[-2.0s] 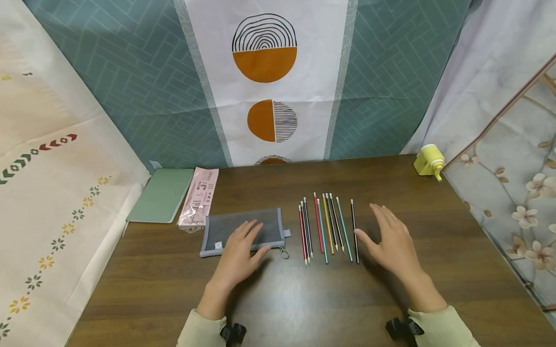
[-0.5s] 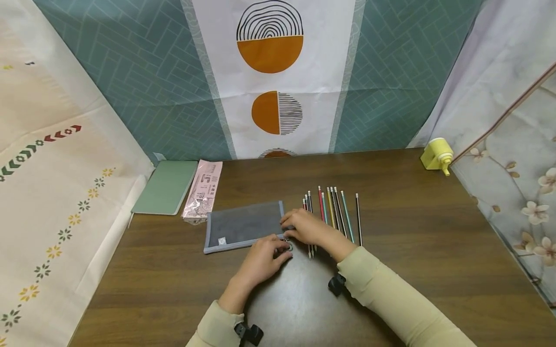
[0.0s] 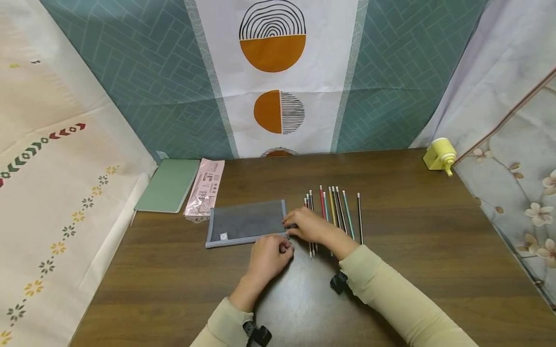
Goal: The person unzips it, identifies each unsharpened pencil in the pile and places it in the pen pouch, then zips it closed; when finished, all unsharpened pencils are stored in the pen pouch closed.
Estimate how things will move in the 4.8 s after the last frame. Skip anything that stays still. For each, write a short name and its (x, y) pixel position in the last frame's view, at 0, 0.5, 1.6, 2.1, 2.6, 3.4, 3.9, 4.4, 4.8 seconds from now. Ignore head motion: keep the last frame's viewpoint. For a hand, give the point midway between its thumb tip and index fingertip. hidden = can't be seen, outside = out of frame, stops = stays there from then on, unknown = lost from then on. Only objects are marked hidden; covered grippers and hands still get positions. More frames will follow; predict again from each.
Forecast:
gray mesh pen pouch: (248, 223) (249, 221) (249, 218) (248, 221) (248, 222) (252, 221) (251, 221) (253, 223) (255, 232)
left hand: (288, 250) (280, 247) (260, 244) (262, 247) (249, 246) (209, 247) (198, 247) (200, 251) (217, 231)
right hand: (281, 231) (282, 230) (281, 233) (281, 237) (283, 238) (290, 237) stops

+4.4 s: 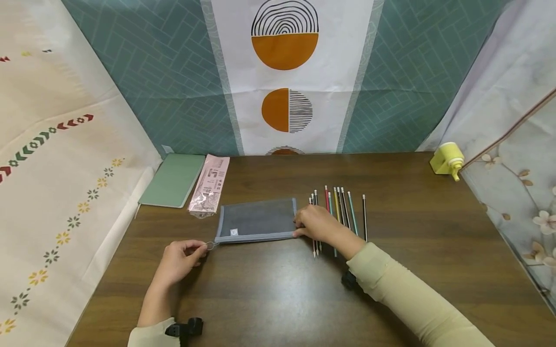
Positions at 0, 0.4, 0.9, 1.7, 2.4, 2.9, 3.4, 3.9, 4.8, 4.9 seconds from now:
gray mesh pen pouch: (257, 221) (259, 230) (268, 228) (273, 219) (273, 214) (274, 213) (270, 214) (268, 215) (261, 216) (262, 216)
left hand: (203, 247) (221, 227) (248, 245) (265, 235) (284, 237) (278, 236) (276, 237) (278, 238) (274, 236) (273, 239)
right hand: (295, 236) (294, 232) (294, 217) (313, 203) (326, 201) (333, 201) (340, 202) (342, 203) (324, 208) (323, 209)

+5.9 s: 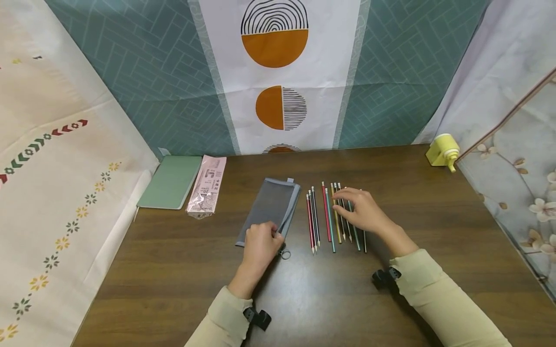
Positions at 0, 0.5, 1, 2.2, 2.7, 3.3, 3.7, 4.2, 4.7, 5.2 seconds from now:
black striped pencil: (365, 237) (365, 237) (365, 237) (367, 220) (357, 208) (327, 210) (315, 213) (299, 220) (285, 223) (274, 221)
left hand: (273, 236) (275, 231) (272, 225) stops
right hand: (331, 203) (337, 199) (351, 196) (364, 219) (351, 206) (323, 207) (310, 209) (291, 212) (281, 208) (276, 223)

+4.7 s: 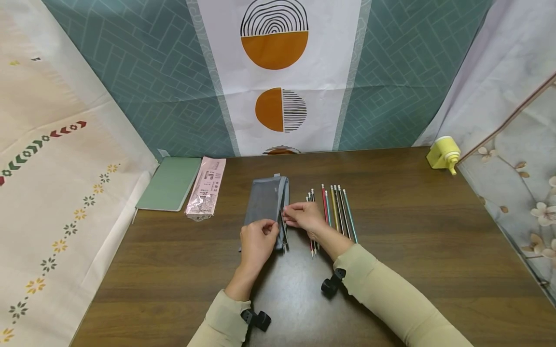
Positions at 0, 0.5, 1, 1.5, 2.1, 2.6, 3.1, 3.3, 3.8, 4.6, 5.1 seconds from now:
black striped pencil: (284, 227) (272, 225) (273, 221) (265, 212) hidden hidden hidden hidden hidden hidden hidden
right hand: (281, 210) (276, 225) (281, 235) (275, 218) (296, 208) (322, 198) (346, 197) (350, 199) (348, 211) (354, 211) (355, 204)

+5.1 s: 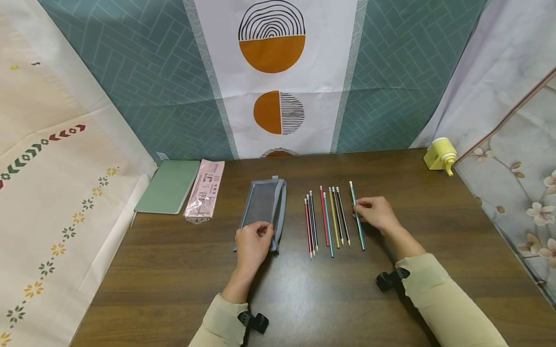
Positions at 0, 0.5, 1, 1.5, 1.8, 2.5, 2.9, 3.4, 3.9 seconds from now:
teal pencil: (357, 215) (358, 212) (348, 211) (331, 215) (318, 217) (291, 217) (286, 216) (282, 215) (263, 211)
right hand: (353, 206) (351, 204) (342, 202) (323, 206) (309, 209) (284, 208) (281, 206) (279, 203) (275, 208)

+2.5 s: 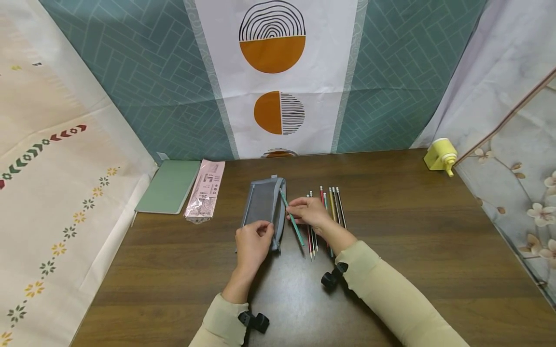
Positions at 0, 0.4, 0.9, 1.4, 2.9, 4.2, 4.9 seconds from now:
teal pencil: (291, 217) (285, 216) (282, 215) (263, 211) (249, 209) stops
right hand: (284, 208) (281, 206) (279, 204) (275, 208) (328, 198) (327, 207) (327, 207)

